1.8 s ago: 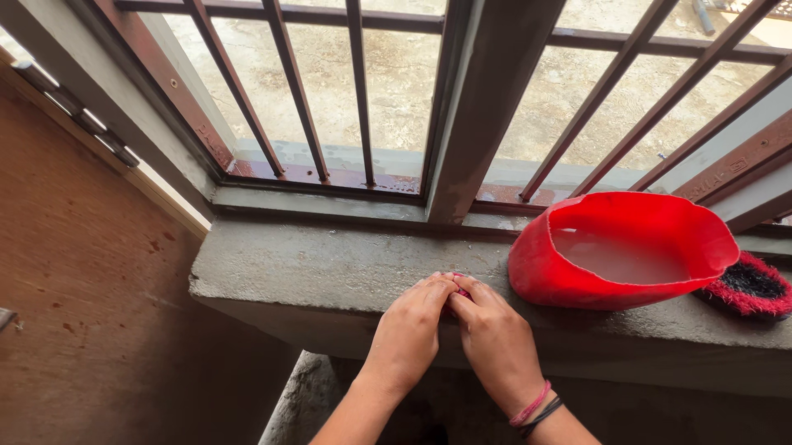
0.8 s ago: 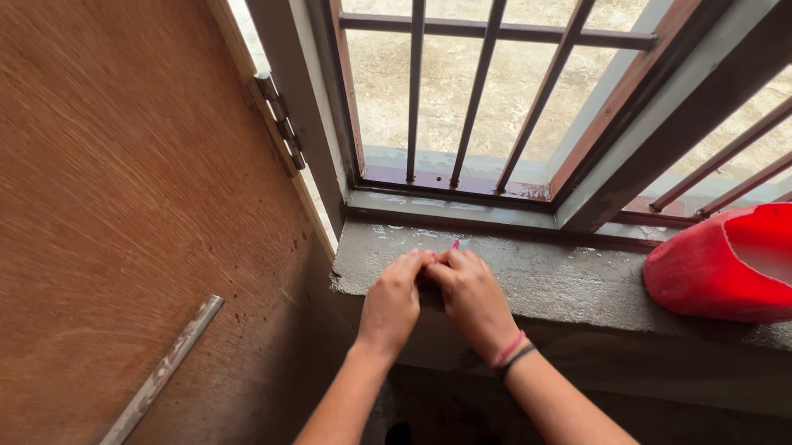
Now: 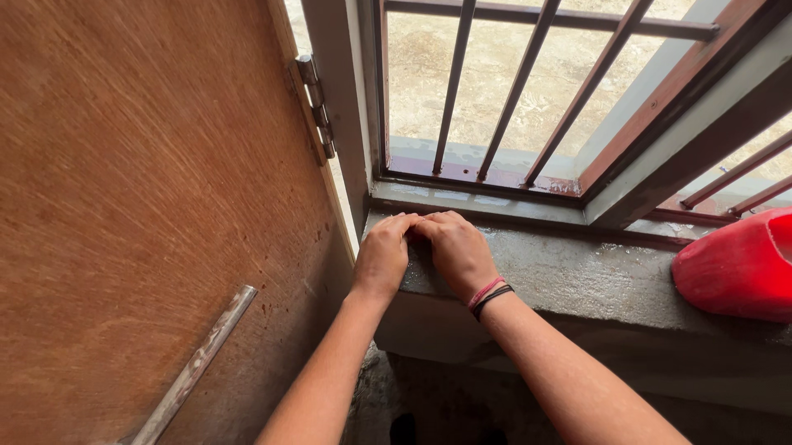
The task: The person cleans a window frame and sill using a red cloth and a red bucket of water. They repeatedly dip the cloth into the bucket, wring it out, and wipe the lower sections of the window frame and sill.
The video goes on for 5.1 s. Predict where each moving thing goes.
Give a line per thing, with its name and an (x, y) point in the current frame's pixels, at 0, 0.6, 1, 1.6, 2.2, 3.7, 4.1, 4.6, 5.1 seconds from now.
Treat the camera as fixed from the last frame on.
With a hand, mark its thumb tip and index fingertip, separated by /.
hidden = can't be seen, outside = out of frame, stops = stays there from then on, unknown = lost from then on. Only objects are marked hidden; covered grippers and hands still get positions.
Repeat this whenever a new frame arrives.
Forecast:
red cloth: (416, 235) (409, 227) (407, 270) (394, 257) (401, 237) (480, 293) (500, 255) (517, 308) (511, 258)
left hand: (402, 233)/(418, 217) (397, 227)/(409, 211) (395, 267)/(408, 251) (382, 254)/(393, 237) (391, 239)/(401, 222) (469, 290)/(480, 275) (486, 255)/(496, 243) (499, 298)/(517, 290) (494, 256)/(507, 250)
right hand: (428, 236)/(413, 229) (423, 222)/(408, 221) (422, 265)/(405, 263) (408, 252)/(392, 252) (414, 236)/(395, 236) (505, 291)/(487, 283) (517, 256)/(502, 250) (541, 313)/(524, 298) (529, 271)/(515, 256)

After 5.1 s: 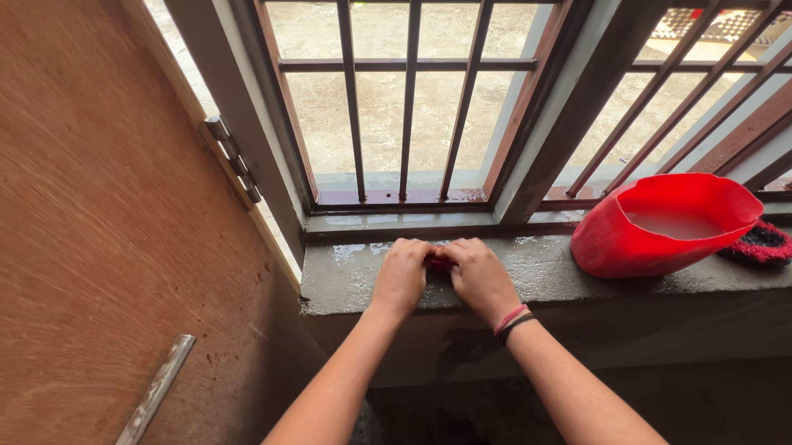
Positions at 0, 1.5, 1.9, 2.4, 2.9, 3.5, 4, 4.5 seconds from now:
red cloth: (438, 262) (459, 243) (456, 257) (458, 219) (448, 229) (417, 248) (406, 252) (401, 263)
left hand: (424, 263)/(434, 255) (444, 242)/(454, 235) (438, 262)/(452, 255) (442, 230)/(454, 216) (429, 227)/(439, 223) (401, 249)/(409, 249) (394, 261)/(394, 247) (390, 268)/(394, 261)
right hand: (455, 270)/(441, 259) (474, 246)/(459, 238) (475, 263)/(461, 258) (472, 232)/(458, 220) (464, 226)/(451, 223) (434, 249)/(420, 246) (413, 256)/(403, 239) (403, 274)/(403, 262)

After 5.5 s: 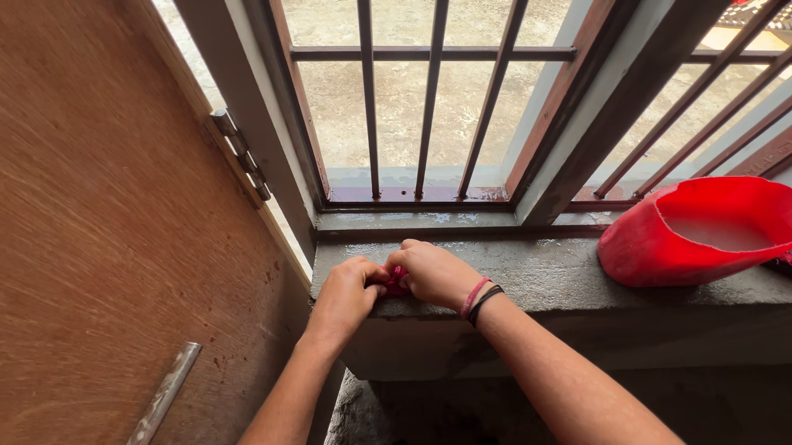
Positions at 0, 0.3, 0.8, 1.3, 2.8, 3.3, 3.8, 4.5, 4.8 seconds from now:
red cloth: (394, 282) (370, 251) (379, 278) (412, 306) (339, 268) (341, 300) (349, 303) (384, 298) (389, 299)
left hand: (380, 285)/(383, 273) (365, 255)/(366, 245) (375, 287)/(374, 278) (402, 312)/(404, 302) (332, 280)/(330, 260) (335, 312)/(333, 300) (340, 313)/(336, 302) (370, 310)/(367, 297) (378, 311)/(375, 301)
right hand: (403, 277)/(391, 273) (384, 249)/(369, 242) (392, 275)/(375, 271) (426, 303)/(410, 300) (356, 271)/(336, 261) (357, 299)/(345, 302) (362, 300)/(348, 299) (399, 300)/(383, 289) (400, 306)/(394, 299)

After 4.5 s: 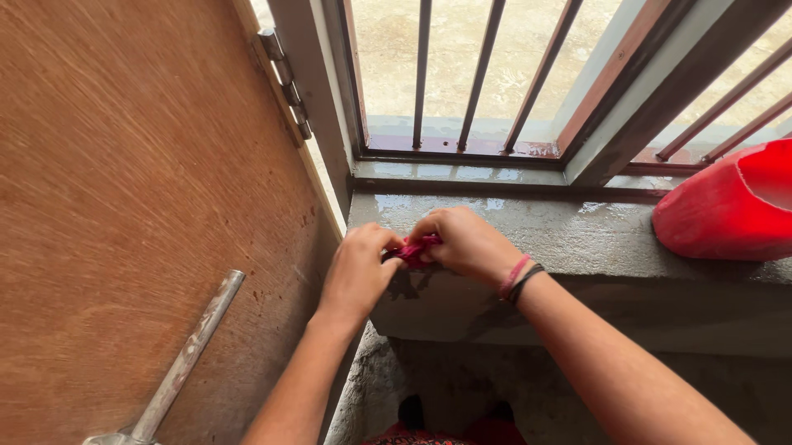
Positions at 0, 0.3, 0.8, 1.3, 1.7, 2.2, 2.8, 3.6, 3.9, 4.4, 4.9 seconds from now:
red cloth: (413, 251) (418, 252) (415, 261) (411, 255) (422, 257) (423, 254) (415, 214) (616, 203) (781, 177) (719, 206) (730, 199)
left hand: (399, 262)/(396, 248) (406, 263)/(405, 253) (401, 267)/(398, 257) (398, 264)/(394, 254) (409, 266)/(408, 251) (412, 266)/(411, 257) (409, 227)/(408, 208) (597, 213)/(592, 197) (749, 193)/(738, 180) (706, 209)/(695, 208) (720, 209)/(708, 205)
right hand: (428, 253)/(412, 242) (429, 259)/(423, 251) (429, 262)/(417, 254) (419, 262)/(414, 253) (433, 260)/(427, 250) (432, 264)/(430, 256) (436, 212)/(422, 204) (635, 206)/(606, 191) (772, 182)/(753, 163) (732, 213)/(707, 214) (738, 211)/(731, 204)

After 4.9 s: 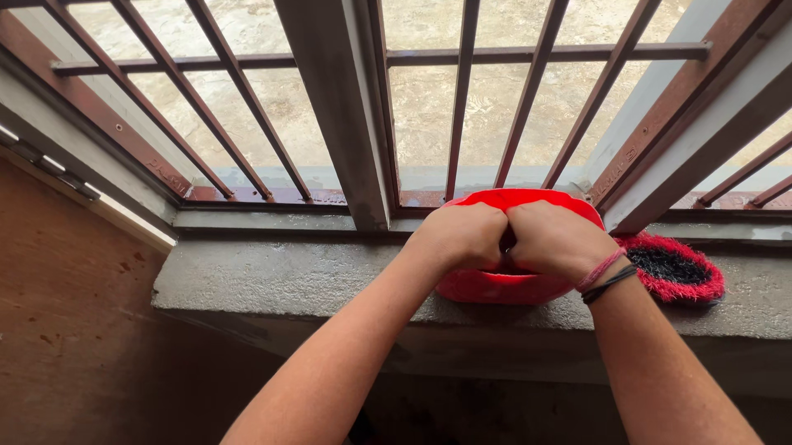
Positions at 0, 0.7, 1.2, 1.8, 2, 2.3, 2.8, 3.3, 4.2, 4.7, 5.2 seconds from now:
red cloth: (507, 242) (505, 248) (507, 249) (519, 229) (514, 241) (506, 250) (496, 217) (555, 190) (515, 219) (499, 211) (481, 195)
left hand: (486, 253)/(488, 248) (487, 259)/(485, 249) (481, 260)/(488, 254) (496, 231)/(507, 223) (492, 254)/(496, 252) (484, 261)/(489, 260) (494, 190)/(500, 173) (476, 236)/(476, 224) (502, 233)/(551, 160) (539, 158)/(582, 90) (561, 144)/(629, 89)
right hand: (515, 254)/(519, 245) (520, 252)/(508, 246) (515, 243)/(508, 235) (515, 233)/(510, 218) (508, 263)/(511, 250) (508, 260)/(507, 248) (527, 194)/(515, 179) (618, 154)/(606, 146) (481, 241)/(522, 212) (509, 207)/(533, 175) (516, 197)/(544, 162)

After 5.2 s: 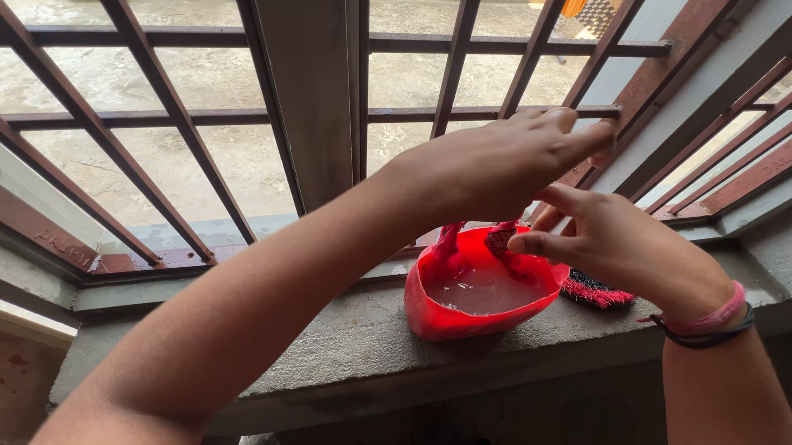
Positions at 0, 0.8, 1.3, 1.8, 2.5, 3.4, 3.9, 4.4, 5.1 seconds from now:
red cloth: (470, 241) (498, 236) (487, 288) (507, 258) (509, 253) (520, 211) stops
left hand: (540, 190)/(598, 145) (506, 222)/(499, 204) (461, 299)/(462, 298) (497, 264)/(489, 255) (499, 272)/(494, 241) (521, 196)/(516, 182) (517, 196)/(509, 189) (529, 210)/(514, 194) (525, 194)/(513, 186)
right hand: (508, 242)/(519, 204) (539, 208)/(523, 188) (497, 282)/(485, 288) (520, 237)/(505, 233) (514, 241)/(496, 237) (556, 229)/(542, 194) outside outside outside

